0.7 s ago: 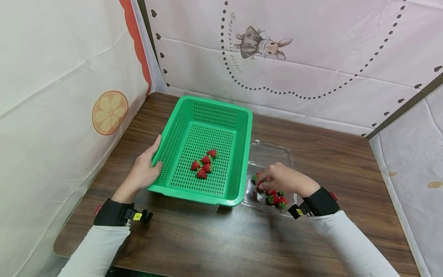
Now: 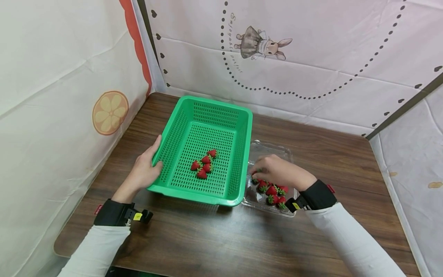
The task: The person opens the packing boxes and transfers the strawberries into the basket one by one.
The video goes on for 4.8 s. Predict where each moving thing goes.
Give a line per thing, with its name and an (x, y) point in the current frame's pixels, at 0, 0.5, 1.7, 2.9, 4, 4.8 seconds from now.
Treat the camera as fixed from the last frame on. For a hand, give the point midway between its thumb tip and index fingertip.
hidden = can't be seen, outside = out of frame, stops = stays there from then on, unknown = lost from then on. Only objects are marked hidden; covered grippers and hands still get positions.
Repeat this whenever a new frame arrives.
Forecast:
red strawberry: (255, 176) (248, 165) (225, 162) (205, 160) (195, 156) (195, 157)
right hand: (242, 176) (236, 166) (215, 159) (198, 162) (185, 158) (187, 157)

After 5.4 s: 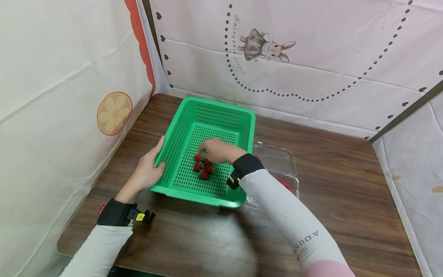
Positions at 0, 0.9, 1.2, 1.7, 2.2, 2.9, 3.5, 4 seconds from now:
right hand: (191, 155) (228, 155) (243, 166) (252, 183) (249, 183) (248, 188) (244, 187) (244, 187)

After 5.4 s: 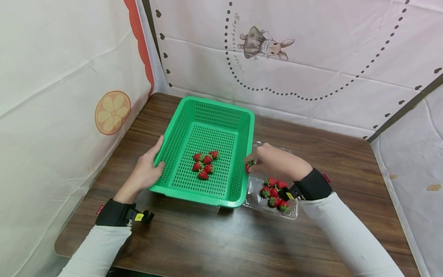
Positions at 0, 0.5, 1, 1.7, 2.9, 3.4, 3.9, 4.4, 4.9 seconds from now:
red strawberry: (249, 167) (236, 163) (222, 156) (209, 154) (199, 153) stops
right hand: (235, 170) (225, 164) (213, 156) (201, 152) (191, 153) (194, 153) (197, 147) (213, 150) (239, 165)

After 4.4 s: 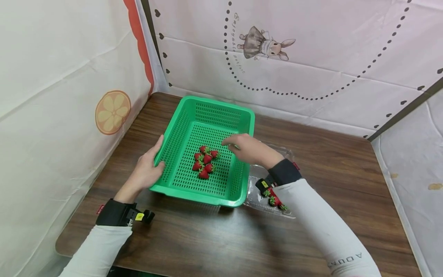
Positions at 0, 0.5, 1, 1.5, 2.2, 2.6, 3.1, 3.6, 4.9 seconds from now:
red strawberry: (266, 192) (266, 192) (266, 192) (267, 190) (265, 193) (263, 189) (262, 184) (259, 179) (216, 164)
right hand: (215, 147) (241, 161) (257, 187) (255, 192) (251, 195) (248, 191) (250, 186) (252, 177) (207, 165)

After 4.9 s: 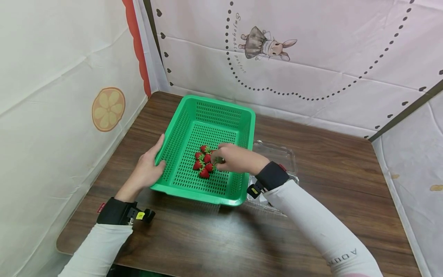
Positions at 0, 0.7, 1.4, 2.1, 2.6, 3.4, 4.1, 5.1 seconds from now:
red strawberry: (215, 163) (200, 169) (191, 171) (195, 174) stops
right hand: (206, 165) (193, 172) (180, 172) (188, 170) (195, 167) (208, 169) (246, 173) (260, 183)

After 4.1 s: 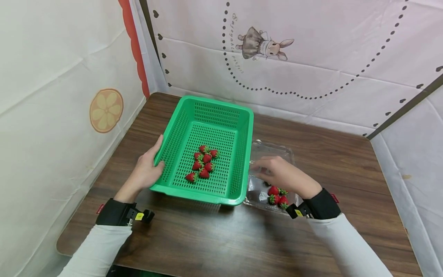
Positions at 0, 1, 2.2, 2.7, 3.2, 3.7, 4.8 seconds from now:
red strawberry: hidden (271, 181) (265, 185) (264, 185) (265, 180) (262, 172) (229, 170)
right hand: (244, 173) (259, 183) (252, 189) (252, 187) (251, 186) (248, 179) (216, 169)

